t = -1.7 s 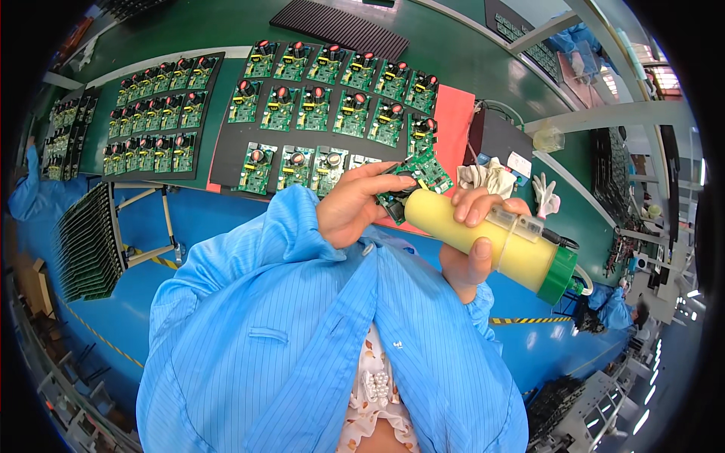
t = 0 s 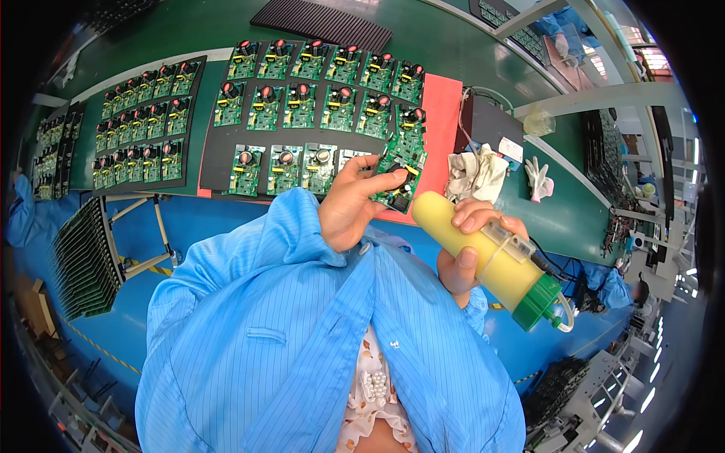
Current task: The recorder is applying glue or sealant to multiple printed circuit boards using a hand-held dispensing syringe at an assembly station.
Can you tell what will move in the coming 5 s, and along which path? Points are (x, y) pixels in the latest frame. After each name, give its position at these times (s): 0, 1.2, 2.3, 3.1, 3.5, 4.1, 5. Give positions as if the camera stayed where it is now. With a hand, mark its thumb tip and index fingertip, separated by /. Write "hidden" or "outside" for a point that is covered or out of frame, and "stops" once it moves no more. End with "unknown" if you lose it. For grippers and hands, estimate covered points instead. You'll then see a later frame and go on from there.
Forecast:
yellow glue syringe with green cap: hidden (502, 240) (515, 230) (513, 229) (510, 229) (517, 236) (520, 222)
green circuit board: (399, 178) (408, 198) (406, 201) (404, 192) (401, 192) (399, 191) (168, 169)
left hand: (397, 178)/(389, 161) (395, 201)/(396, 170) (389, 200)/(390, 173) (386, 197)/(384, 163) (380, 196)/(381, 161) (377, 191)/(377, 162) (146, 159)/(152, 142)

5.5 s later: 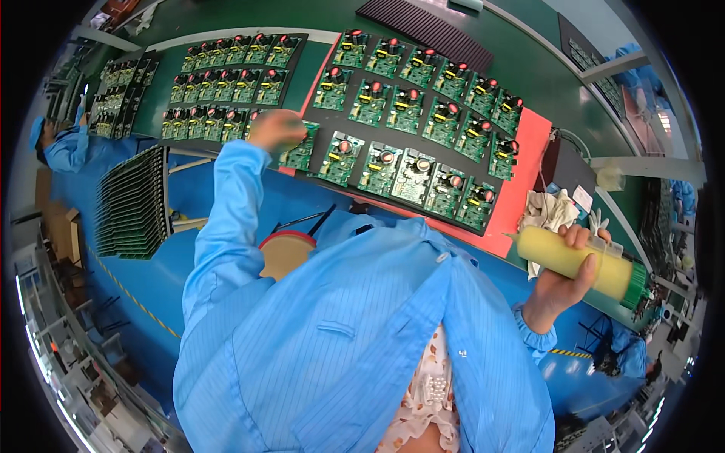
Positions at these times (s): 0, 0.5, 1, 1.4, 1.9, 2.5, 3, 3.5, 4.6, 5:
yellow glue syringe with green cap: (580, 265) (579, 269) (578, 273) (578, 283) (577, 288) (579, 298) (581, 306) (587, 307) (637, 292) (624, 259)
green circuit board: (504, 156) (504, 156) (504, 156) (504, 156) (504, 156) (504, 156) (504, 156) (504, 161) (487, 137) (487, 137)
crumpled white cloth: (549, 213) (549, 213) (549, 213) (549, 213) (549, 213) (549, 213) (549, 213) (549, 213) (541, 222) (548, 230)
left hand: (300, 132)/(302, 117) (333, 139)/(337, 119) (358, 130)/(364, 113) (381, 95)/(387, 79) (382, 160)/(395, 146) (434, 172)/(451, 158) (473, 192)/(486, 185) (507, 150)/(517, 144) (526, 227)/(527, 221) (552, 214)/(554, 213)

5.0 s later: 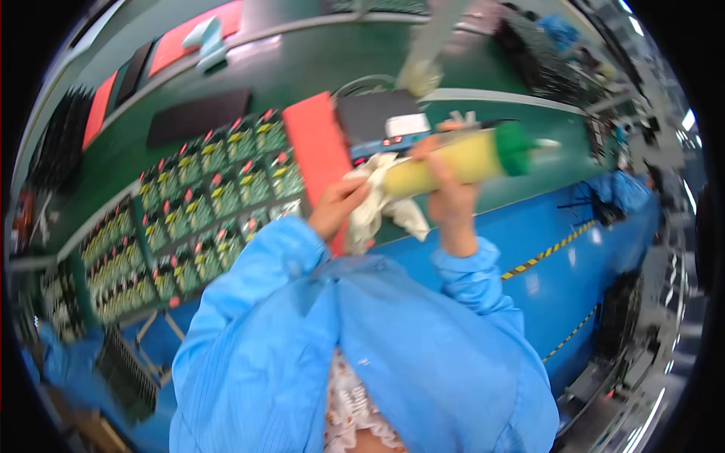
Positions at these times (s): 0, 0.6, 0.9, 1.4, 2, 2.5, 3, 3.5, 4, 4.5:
yellow glue syringe with green cap: (455, 163) (452, 167) (482, 173) (428, 183) (460, 39) (425, 43) (415, 56) (415, 56) (402, 45) (402, 45)
crumpled white cloth: (379, 202) (365, 227) (358, 199) (357, 202) (356, 190) (349, 183) stops
black tray of circuit boards: (217, 204) (217, 204) (217, 204) (217, 204) (217, 204) (217, 204) (217, 204) (217, 204) (217, 204) (195, 210)
left hand: (362, 189)/(371, 182) (344, 209)/(348, 200) (341, 212)/(342, 201) (335, 216)/(332, 211) (338, 238)/(348, 220) (309, 236)/(315, 214) unknown
right hand: (427, 158)/(447, 126) (405, 172)/(425, 134) (446, 175)/(463, 126) (418, 177)/(436, 142) (448, 31)/(468, 30) (412, 35)/(441, 39) (397, 47)/(431, 52) (395, 52)/(427, 58) (315, 126)/(325, 112) (285, 148)/(292, 133)

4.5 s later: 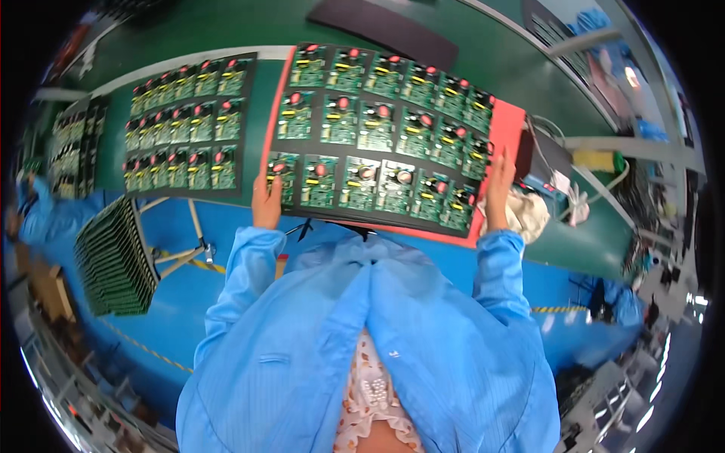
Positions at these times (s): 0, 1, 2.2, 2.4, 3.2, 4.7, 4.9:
yellow glue syringe with green cap: (598, 161) (598, 161) (598, 161) (598, 161) (598, 161) (613, 213) (612, 211)
black tray of circuit boards: (379, 136) (379, 133) (376, 136) (383, 136) (385, 131) (388, 119) (388, 119)
left hand: (279, 180)/(271, 163) (275, 107)/(286, 110) (257, 102)/(267, 106) (242, 104)/(252, 109) (231, 104)/(240, 109) (542, 236)/(540, 228) (550, 240)/(548, 232)
right hand: (500, 162)/(506, 151) (500, 163)/(489, 161) (493, 147)/(475, 144) (485, 145)/(470, 139) (479, 147)/(460, 143) (611, 208)/(615, 218) (612, 205)/(617, 216)

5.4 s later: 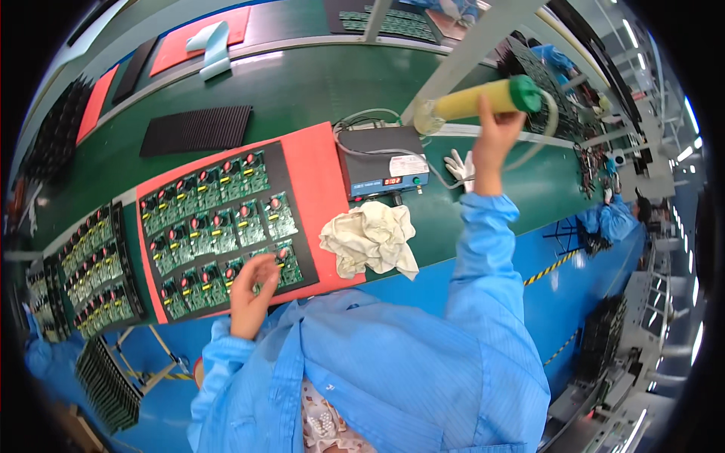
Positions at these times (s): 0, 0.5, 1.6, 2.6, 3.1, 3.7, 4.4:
yellow glue syringe with green cap: (485, 100) (168, 347) (219, 269) (85, 357) (86, 374) (80, 367) (80, 366)
green circuit board: (255, 173) (255, 173) (271, 170) (285, 227) (295, 237) stops
left hand: (277, 280)/(272, 256) (338, 276)/(328, 229) (264, 162)/(264, 147) (259, 236)/(272, 214) (267, 246)/(282, 226) (272, 245)/(283, 221) (280, 245)/(285, 226)
right hand: (479, 100)/(502, 90) (313, 277)/(349, 186) (384, 275)/(424, 217) (314, 307)/(328, 227) (311, 322)/(333, 247) (309, 328)/(335, 258) (296, 356)/(318, 304)

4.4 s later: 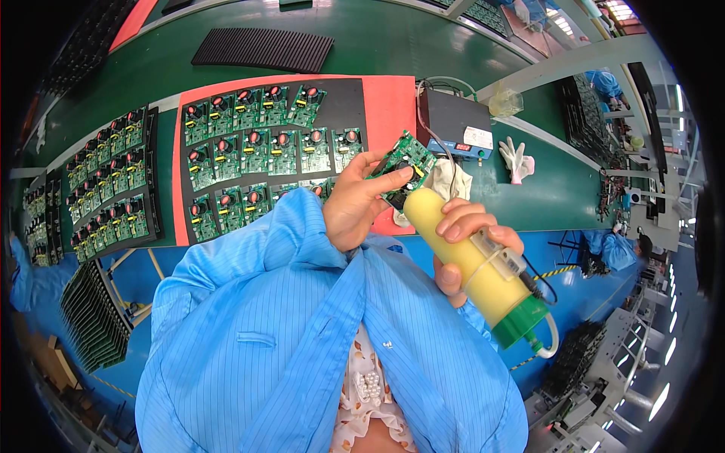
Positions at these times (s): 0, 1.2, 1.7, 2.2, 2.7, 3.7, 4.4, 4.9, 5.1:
yellow glue syringe with green cap: (473, 264) (498, 257) (503, 229) (502, 214) (500, 199) (517, 221) stops
green circuit board: (403, 169) (412, 171) (408, 185) (407, 185) (407, 194) (412, 194) (407, 182) (407, 184) (386, 152)
left hand: (408, 176)/(399, 160) (395, 173)/(393, 152) (395, 193)/(399, 165) (395, 190)/(398, 163) (391, 197)/(398, 168) (393, 197)/(398, 171) (386, 187)/(390, 160) (389, 192)/(390, 161) unknown
right hand: (445, 279)/(498, 230) (479, 270)/(530, 225) (495, 236)/(526, 189) unknown

